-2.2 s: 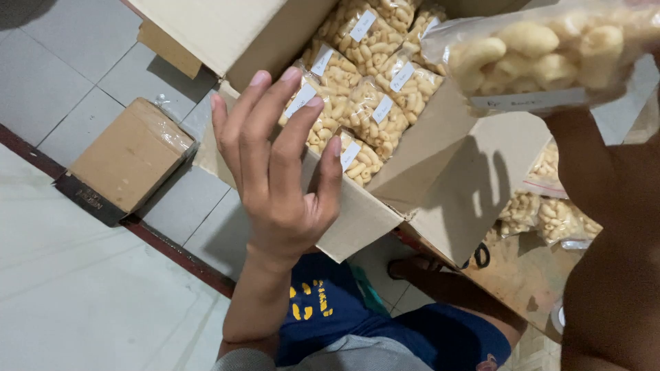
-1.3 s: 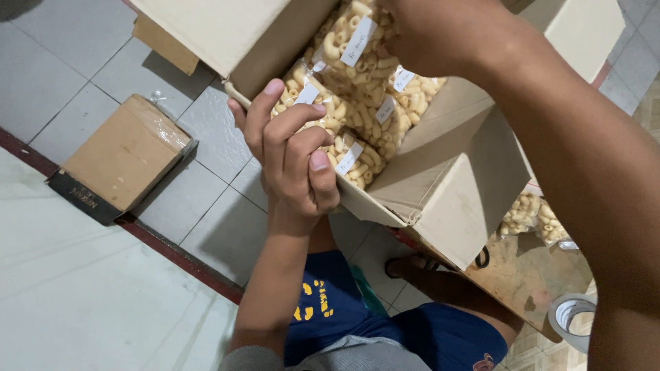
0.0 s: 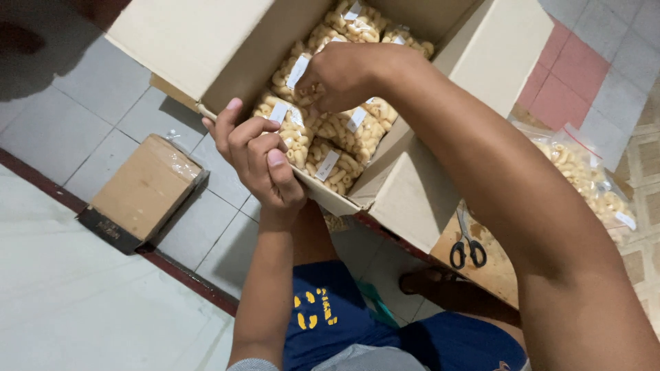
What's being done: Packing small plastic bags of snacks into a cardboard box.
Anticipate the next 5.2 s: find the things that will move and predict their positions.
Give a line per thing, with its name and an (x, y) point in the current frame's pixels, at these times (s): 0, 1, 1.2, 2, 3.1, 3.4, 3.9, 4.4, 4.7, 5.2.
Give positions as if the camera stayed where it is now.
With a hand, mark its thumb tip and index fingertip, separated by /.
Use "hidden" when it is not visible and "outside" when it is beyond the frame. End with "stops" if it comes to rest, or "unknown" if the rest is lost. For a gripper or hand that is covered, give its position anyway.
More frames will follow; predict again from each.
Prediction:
large open cardboard box: (335, 93) (317, 86) (316, 85) (323, 92) (340, 97) (338, 102) (355, 107) stops
small bag of macaroni snacks: (301, 72) (306, 76) (307, 75) (312, 82) stops
small bag of macaroni snacks: hidden hidden hidden hidden hidden hidden hidden (533, 193) (533, 193) (456, 161)
left hand: (269, 153)/(285, 151) (271, 154)/(282, 155) (266, 159)/(277, 157) (275, 152)/(285, 153) (276, 150)/(288, 147) (293, 146)/(303, 142) (589, 315)/(562, 285) (601, 286)/(602, 275) (487, 202)/(490, 190) (418, 173)/(441, 134)
right hand: (313, 109)/(300, 90) (357, 68)/(297, 65) (358, 63)/(318, 61) (373, 90)/(361, 111) (361, 116)/(333, 126) (471, 77)/(441, 53) outside outside (551, 287)/(554, 276) (529, 281)/(528, 274)

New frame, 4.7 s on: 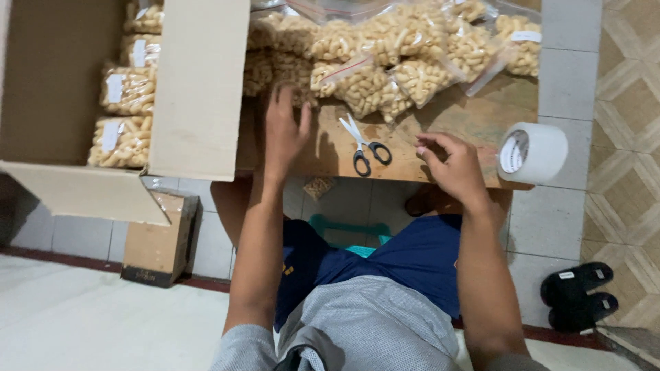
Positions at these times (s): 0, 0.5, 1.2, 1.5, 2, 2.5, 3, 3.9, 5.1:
large open cardboard box: (108, 88) (108, 88) (108, 88) (108, 88) (108, 88) (108, 88) (108, 88) (108, 88) (85, 111)
small bag of macaroni snacks: (294, 76) (292, 81) (286, 78) (295, 73) (388, 57) (389, 51) (389, 51) hidden hidden
small bag of macaroni snacks: hidden hidden hidden hidden hidden (288, 33) (284, 24) (404, 39) (398, 48)
left hand: (306, 104)/(300, 92) (283, 109)/(275, 63) (294, 103)/(286, 83) (303, 89)/(292, 68) (395, 84)/(384, 56) (274, 65)/(264, 25) (283, 43)/(273, 14) (395, 86)/(407, 55) (260, 104)/(233, 69)
right hand: (422, 148)/(419, 136) (412, 152)/(409, 146) (411, 152)/(408, 148) (411, 151)/(408, 148) (409, 151)/(407, 149) (409, 152)/(407, 150) (410, 151)/(408, 150) (428, 133)/(431, 121) (320, 114)/(319, 92)

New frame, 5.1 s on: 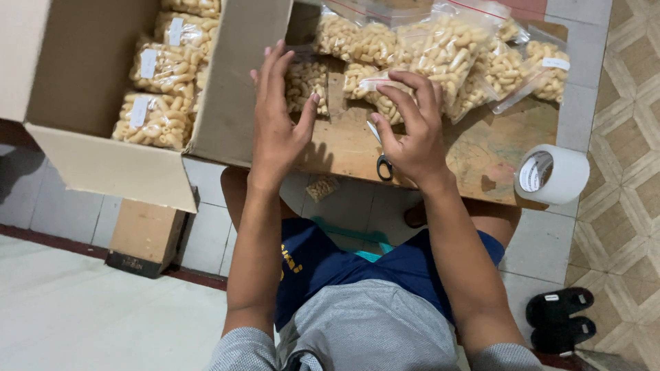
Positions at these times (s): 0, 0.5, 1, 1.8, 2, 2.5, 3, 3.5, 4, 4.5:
large open cardboard box: (139, 77) (135, 79) (166, 78) stops
small bag of macaroni snacks: (306, 87) (299, 85) (335, 126) (425, 154) (426, 171) (412, 168) (406, 184) (399, 163) (396, 153) (407, 157)
left hand: (314, 93)/(294, 54) (290, 106)/(280, 71) (333, 132)/(333, 99) (410, 129)/(422, 123) (413, 139)/(422, 133) (405, 156)/(406, 147) (411, 170)/(407, 153) (403, 162)/(398, 140) (401, 157)/(394, 131) (410, 174)/(403, 127)
right hand: (371, 111)/(377, 88) (304, 114)/(303, 86) (339, 166)/(340, 159) (432, 196)/(444, 184) (441, 181)/(470, 149) (432, 157)/(434, 159) (412, 154)/(412, 143) (413, 157)/(408, 147) (372, 189)/(406, 149) (397, 176)/(420, 146)

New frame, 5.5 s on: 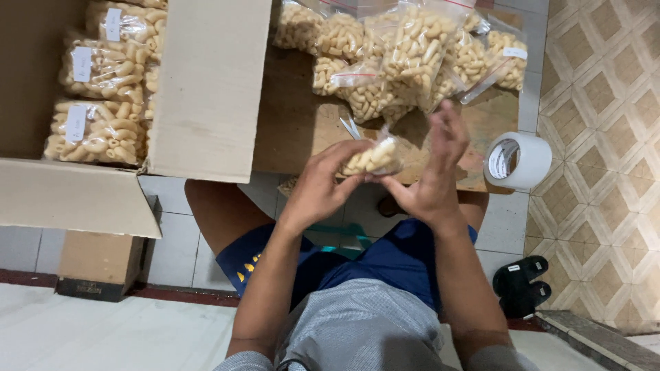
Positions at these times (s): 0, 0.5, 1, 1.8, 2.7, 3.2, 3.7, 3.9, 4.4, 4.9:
large open cardboard box: (108, 88) (108, 88) (108, 88) (105, 92) (113, 83) (108, 81) (104, 79) (102, 80) (96, 79) (86, 77)
small bag of macaroni snacks: (373, 159) (358, 143) (362, 78) outside (87, 12) (91, 21) (87, 16) (83, 17) (85, 17) (104, 16)
left hand: (369, 176)/(376, 142) (359, 154)/(344, 121) (311, 167)/(307, 136) (54, 172)/(40, 155) (77, 185)/(87, 162) (79, 182)/(87, 160) (83, 181)/(88, 161) (81, 181)/(90, 161) (78, 180)/(89, 161) (75, 182)/(89, 162)
right hand: (371, 173)/(429, 114) (367, 155)/(384, 119) (381, 87)/(395, 52) outside unknown

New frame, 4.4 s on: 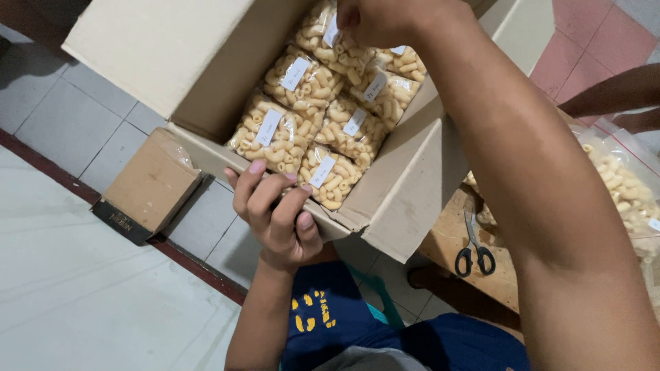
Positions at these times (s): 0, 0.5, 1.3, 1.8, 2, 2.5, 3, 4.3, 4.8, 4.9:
small bag of macaroni snacks: (611, 199) (611, 199) (611, 199) (611, 199) (611, 199) (642, 217) (595, 317) (505, 291) stops
small bag of macaroni snacks: (330, 37) (345, 46) stops
left hand: (302, 217)/(305, 192) (301, 219)/(306, 195) (352, 248)/(347, 229) (596, 337)/(619, 327) (642, 267)/(637, 227) (611, 240)/(654, 210) (571, 349)/(594, 302) (495, 306)/(487, 269) (496, 304)/(482, 267) (495, 301)/(483, 265)
right hand: (358, 37)/(341, 31) (436, 25)/(431, 11) outside (609, 329)/(614, 320) (586, 336)/(590, 324) (593, 344)/(595, 330) (639, 312)/(632, 294) (515, 303)/(551, 280) (499, 301)/(538, 280) (499, 302)/(539, 282)

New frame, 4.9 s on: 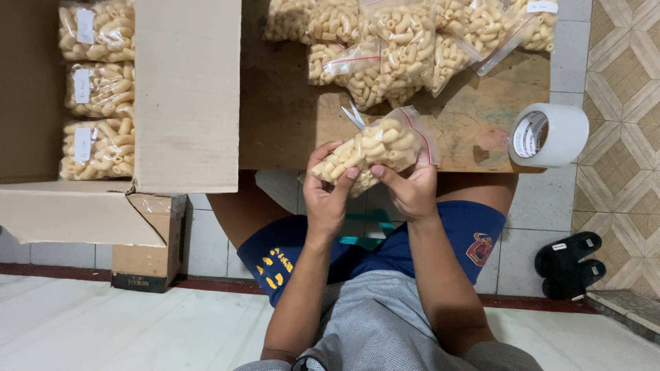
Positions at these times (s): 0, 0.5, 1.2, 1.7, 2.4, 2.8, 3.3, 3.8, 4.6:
small bag of macaroni snacks: (371, 151) (365, 157) (369, 162) (364, 162) (364, 181) (351, 158) (393, 153) (389, 175) (343, 182)
left hand: (351, 169)/(333, 144) (351, 170)/(327, 145) (362, 173)/(344, 147) (363, 173)/(344, 148) (370, 179)/(358, 151) (345, 164)/(335, 131) (354, 188)/(348, 140) (370, 194)/(354, 139) (342, 200)/(337, 168)
right hand: (373, 168)/(399, 128) (392, 147)/(399, 128) (405, 137)/(412, 129) (400, 139)/(404, 134) (386, 151)/(377, 150) (334, 189)/(358, 130) (379, 173)/(410, 122) (407, 180)/(393, 134) (351, 193)/(358, 160)

